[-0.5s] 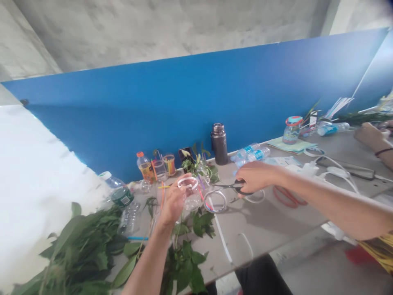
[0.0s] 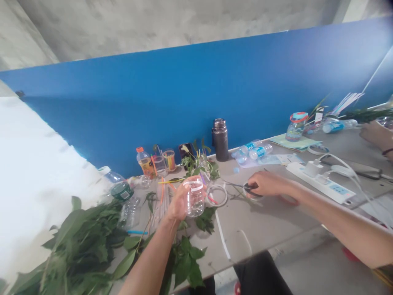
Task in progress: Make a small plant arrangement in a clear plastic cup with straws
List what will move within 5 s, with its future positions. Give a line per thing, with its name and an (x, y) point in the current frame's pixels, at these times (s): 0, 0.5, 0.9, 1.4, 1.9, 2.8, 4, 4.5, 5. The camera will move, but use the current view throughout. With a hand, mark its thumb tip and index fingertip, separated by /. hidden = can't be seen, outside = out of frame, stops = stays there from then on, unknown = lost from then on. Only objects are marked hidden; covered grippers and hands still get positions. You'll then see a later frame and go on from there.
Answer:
clear plastic cup cut from a bottle: (195, 197) (202, 207) (206, 213) (206, 210) (207, 203) (207, 199) (198, 187) (201, 185) (203, 183)
black-handled scissors: (245, 188) (257, 195) (256, 190) (257, 187) stops
left hand: (191, 185)/(199, 179) (206, 192)/(209, 188) (213, 194)/(215, 198) (208, 191)/(213, 194) (201, 192)/(209, 184) (202, 186)/(205, 181) (199, 185)/(195, 172) (195, 181)/(194, 175) (195, 183)/(194, 184)
right hand: (249, 193)/(258, 194) (268, 202)/(270, 197) (262, 197)/(269, 197) (261, 192)/(267, 190) (265, 195)/(264, 191) (242, 180)/(244, 183) (199, 194)/(196, 181) (203, 192)/(200, 179) (200, 194)/(208, 173)

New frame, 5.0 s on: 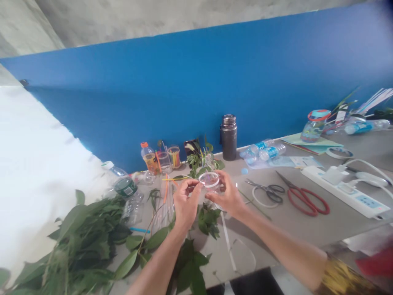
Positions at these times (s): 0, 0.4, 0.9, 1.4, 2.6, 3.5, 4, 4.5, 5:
right hand: (205, 195)/(214, 173) (205, 195)/(213, 175) (204, 195)/(213, 179) (203, 195)/(213, 181) stops

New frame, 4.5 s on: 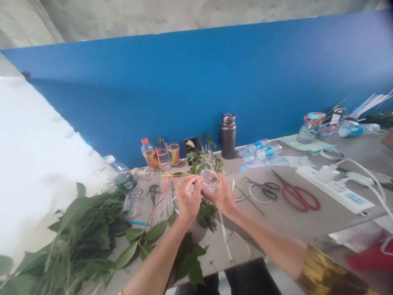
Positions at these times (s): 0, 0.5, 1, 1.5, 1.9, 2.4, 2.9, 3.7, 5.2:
clear plastic cup cut from a bottle: (209, 181) (209, 181) (210, 181) (209, 181) (209, 181) (209, 181) (211, 184) (213, 177) (217, 166)
left hand: (199, 179)/(202, 180) (200, 179)/(202, 180) (201, 180)/(203, 181) (201, 180)/(203, 182) (198, 180)/(201, 180) (199, 181)/(201, 182) (196, 178)/(194, 181) (194, 177)/(191, 181) (184, 179)/(181, 181)

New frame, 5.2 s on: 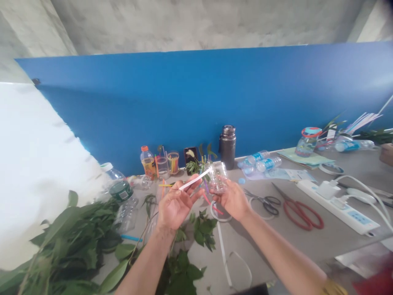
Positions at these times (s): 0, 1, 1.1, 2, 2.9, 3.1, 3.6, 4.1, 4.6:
clear plastic cup cut from a bottle: (217, 178) (236, 176) (236, 176) (208, 185) (203, 187) (199, 183) (200, 185) (201, 187) (199, 191)
roll of white double-sided tape: (221, 211) (221, 211) (221, 211) (221, 211) (225, 209) (224, 199) (225, 196) (221, 191) (220, 193)
white tape backing strip: (194, 180) (184, 181) (185, 184) hidden hidden hidden hidden hidden hidden
left hand: (183, 191)/(180, 193) (165, 186)/(163, 185) (165, 186)/(162, 187) (210, 198)/(210, 185) (205, 202)/(205, 185) (200, 196)/(203, 182) (203, 193)/(199, 182) (205, 195)/(202, 182) (202, 191)/(201, 182)
right hand: (224, 180)/(218, 177) (242, 173)/(233, 180) (241, 173)/(233, 180) (220, 190)/(212, 185) (229, 202)/(232, 201) (226, 193)/(228, 192) (220, 187)/(221, 190) (215, 187)/(214, 189) (213, 189)/(211, 192)

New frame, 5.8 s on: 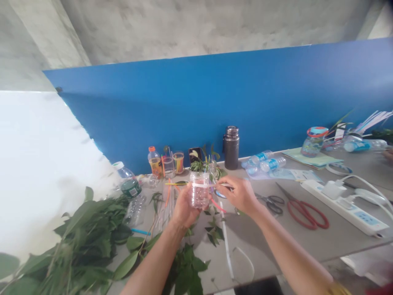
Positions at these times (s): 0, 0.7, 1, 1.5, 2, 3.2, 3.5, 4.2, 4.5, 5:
clear plastic cup cut from a bottle: (200, 190) (203, 191) (205, 190) (205, 186) (201, 183) (201, 183) (203, 185) stops
roll of white double-sided tape: (223, 191) (223, 190) (224, 195) (227, 199) (225, 194) (228, 188) (226, 188) (225, 192) (225, 197) (225, 188)
left hand: (192, 181)/(205, 182) (195, 181)/(209, 184) (197, 181)/(206, 183) (213, 194)/(209, 182) (208, 188)/(204, 182) (208, 189)/(206, 184) (207, 191)/(205, 183) (210, 196)/(208, 180) (208, 190)/(207, 181) (203, 189)/(205, 183)
right hand: (218, 186)/(217, 187) (214, 188)/(216, 190) (215, 190)/(216, 191) (217, 188)/(219, 193) (219, 187)/(218, 187) (224, 183)/(229, 194) (220, 181)/(224, 192) (212, 187)/(215, 182) (214, 186)/(215, 186) (219, 184)/(218, 187)

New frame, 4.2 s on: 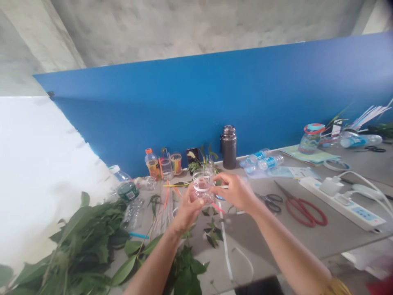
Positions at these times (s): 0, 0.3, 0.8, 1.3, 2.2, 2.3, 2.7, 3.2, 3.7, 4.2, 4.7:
clear plastic cup cut from a bottle: (203, 187) (201, 186) (201, 187) (202, 189) (196, 186) (195, 186) (198, 187) (201, 188) stops
black-handled scissors: (270, 202) (270, 202) (270, 202) (270, 202) (270, 202) (270, 202) (270, 202) (270, 202) (268, 199) (266, 198) (267, 190)
roll of white double-sided tape: (222, 193) (222, 198) (222, 189) (221, 188) (220, 197) (220, 197) (222, 196) (219, 200) (218, 207) stops
left hand: (206, 197)/(205, 181) (204, 191)/(204, 182) (200, 191)/(202, 184) (199, 193)/(205, 183) (201, 188)/(198, 179) (201, 188)/(195, 178) (201, 191)/(200, 180) (205, 192)/(202, 182) (210, 196)/(202, 184) (213, 199)/(204, 181) (211, 199)/(201, 177)
right hand: (209, 188)/(212, 182) (211, 187)/(212, 186) (216, 185)/(215, 187) (214, 187)/(213, 189) (216, 189)/(214, 194) (215, 189)/(213, 195) (215, 188)/(213, 191) (216, 194)/(213, 190) (255, 191)/(255, 197) (278, 199)/(275, 202) (264, 192)/(257, 188)

